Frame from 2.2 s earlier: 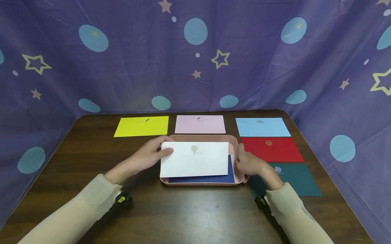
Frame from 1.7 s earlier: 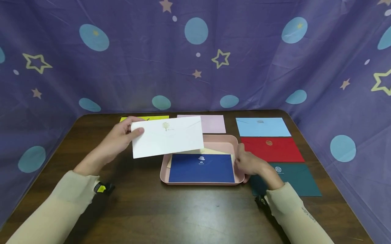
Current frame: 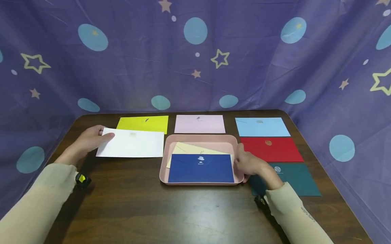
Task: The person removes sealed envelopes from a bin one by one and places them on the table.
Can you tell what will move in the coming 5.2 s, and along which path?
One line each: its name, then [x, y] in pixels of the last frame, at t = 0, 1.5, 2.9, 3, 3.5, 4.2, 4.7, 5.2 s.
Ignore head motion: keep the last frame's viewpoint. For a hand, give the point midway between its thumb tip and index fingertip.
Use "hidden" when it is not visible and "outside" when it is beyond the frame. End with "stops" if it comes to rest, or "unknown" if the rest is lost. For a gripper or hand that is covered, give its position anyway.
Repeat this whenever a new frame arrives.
left hand: [106, 133] [109, 139] [109, 139] [109, 138] [128, 131] [165, 142] [179, 152] [180, 157]

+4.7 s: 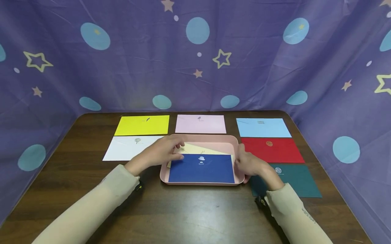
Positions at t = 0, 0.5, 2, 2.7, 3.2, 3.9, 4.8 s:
dark blue envelope: [202, 168] [202, 168] [202, 167] [202, 167] [199, 164] [169, 144] [124, 150]
left hand: [179, 152] [181, 157] [179, 156] [178, 160] [175, 154] [142, 138] [98, 139]

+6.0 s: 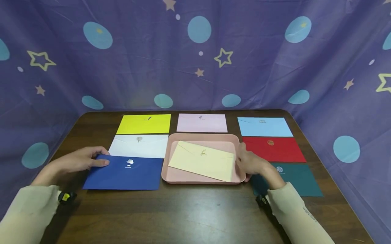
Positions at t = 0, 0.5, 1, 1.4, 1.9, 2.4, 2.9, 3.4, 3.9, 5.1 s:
dark blue envelope: [125, 173] [127, 175] [127, 176] [128, 176] [128, 176] [129, 177] [116, 172] stops
left hand: [105, 161] [105, 163] [104, 164] [104, 163] [105, 164] [106, 163] [134, 148] [175, 146] [183, 151] [184, 157]

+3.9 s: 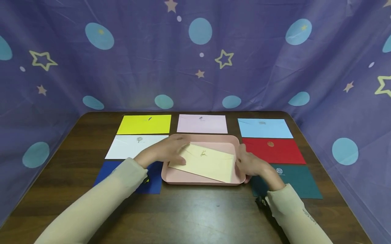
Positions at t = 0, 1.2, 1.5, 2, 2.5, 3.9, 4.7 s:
left hand: [184, 151] [184, 157] [184, 160] [182, 162] [182, 162] [179, 158] [177, 154]

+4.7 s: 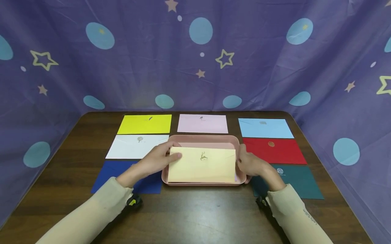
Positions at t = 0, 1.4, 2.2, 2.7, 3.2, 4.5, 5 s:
cream envelope: [202, 165] [147, 120] [112, 112] [88, 113] [84, 114] [100, 128] [100, 125]
left hand: [177, 153] [119, 112] [82, 102] [53, 101] [46, 93] [83, 123] [94, 123]

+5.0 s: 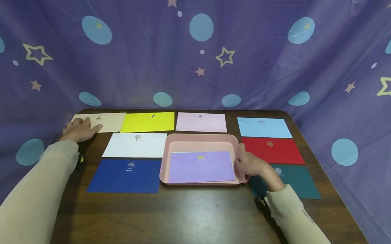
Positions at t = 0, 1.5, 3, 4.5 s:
left hand: [90, 121] [135, 130] [182, 162] [183, 154]

